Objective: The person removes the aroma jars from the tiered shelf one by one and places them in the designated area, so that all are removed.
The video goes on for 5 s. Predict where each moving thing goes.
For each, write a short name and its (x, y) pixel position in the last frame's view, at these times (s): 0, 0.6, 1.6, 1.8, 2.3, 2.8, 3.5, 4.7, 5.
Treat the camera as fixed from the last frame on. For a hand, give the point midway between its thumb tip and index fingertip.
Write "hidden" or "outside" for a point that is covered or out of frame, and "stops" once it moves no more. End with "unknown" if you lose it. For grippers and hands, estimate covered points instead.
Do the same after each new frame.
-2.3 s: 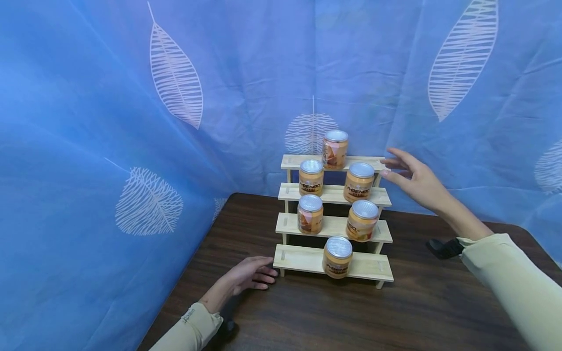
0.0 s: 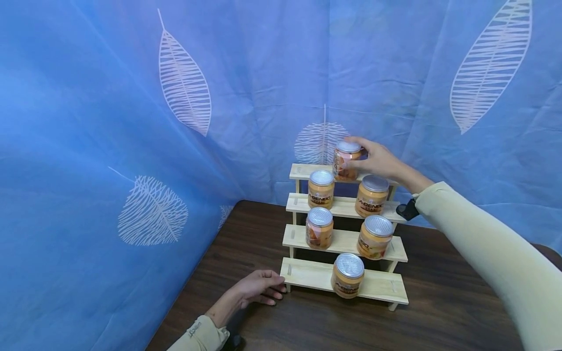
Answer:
orange jar with pink label and silver lid: (347, 162) (350, 155) (420, 154) (434, 159) (448, 185) (452, 202) (438, 226) (423, 248) (421, 250)
right hand: (350, 151) (353, 144) (427, 143) (441, 149) (458, 174) (461, 193) (446, 217) (428, 238) (426, 241)

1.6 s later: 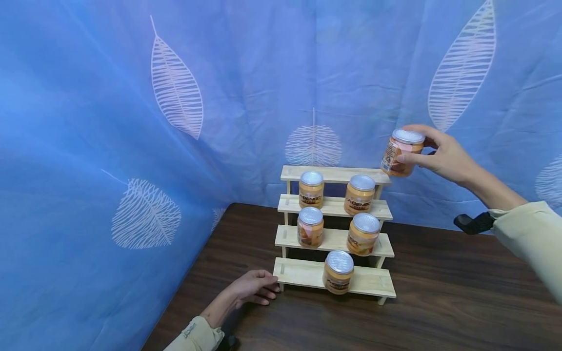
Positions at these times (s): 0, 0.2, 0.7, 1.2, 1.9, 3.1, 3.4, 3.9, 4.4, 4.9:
orange jar with pink label and silver lid: (402, 153) (415, 158) (428, 182) (433, 198) (422, 221) (408, 243) (407, 245) (404, 248) stops
right hand: (409, 143) (421, 149) (437, 172) (441, 189) (428, 212) (412, 233) (411, 236) stops

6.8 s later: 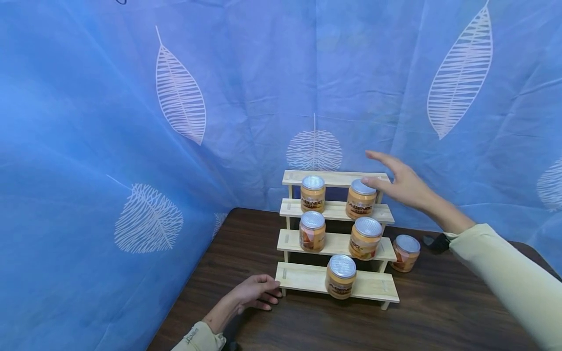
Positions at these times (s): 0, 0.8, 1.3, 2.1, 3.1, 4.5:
orange jar with dark lettering and silver lid: (313, 194) (313, 194) (313, 194) (313, 194) (313, 195) (339, 164)
right hand: (370, 166) (337, 165) (325, 168) (316, 184) (313, 187) (342, 153)

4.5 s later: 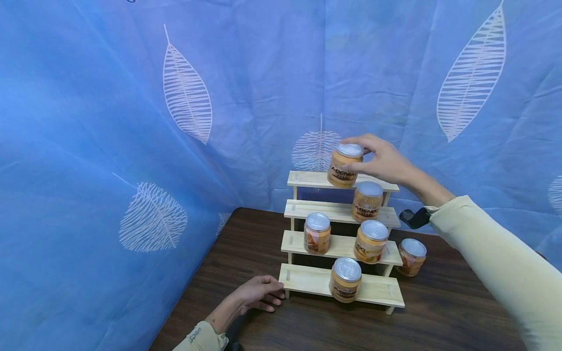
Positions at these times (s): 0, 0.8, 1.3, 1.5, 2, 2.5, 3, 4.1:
orange jar with dark lettering and silver lid: (345, 166) (396, 165) (429, 177) (432, 181) (445, 195) (462, 225) (455, 245) (441, 258)
right hand: (349, 155) (401, 153) (436, 164) (439, 168) (454, 184) (471, 215) (464, 234) (447, 249)

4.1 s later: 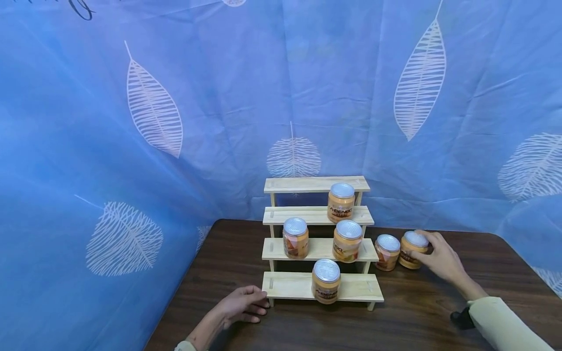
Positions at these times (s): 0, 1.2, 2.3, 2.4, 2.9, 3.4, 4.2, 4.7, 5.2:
right hand: (418, 241) (416, 240) (379, 196) (377, 194) (373, 193) (363, 192) (349, 192) (344, 194) (343, 194)

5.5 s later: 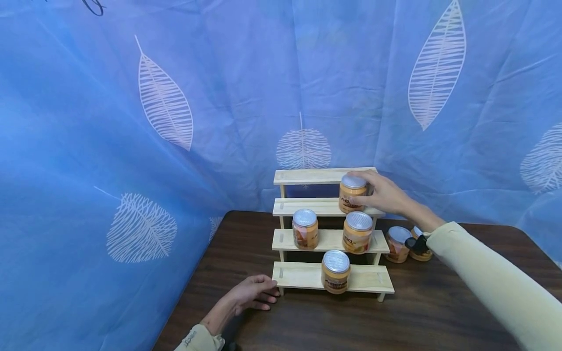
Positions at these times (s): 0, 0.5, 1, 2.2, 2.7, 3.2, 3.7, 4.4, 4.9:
orange jar with dark lettering and silver lid: (353, 194) (360, 188) (377, 182) (418, 238) (418, 255) (415, 265) (412, 270) stops
right hand: (355, 186) (363, 179) (381, 174) (423, 230) (424, 247) (421, 258) (416, 265) stops

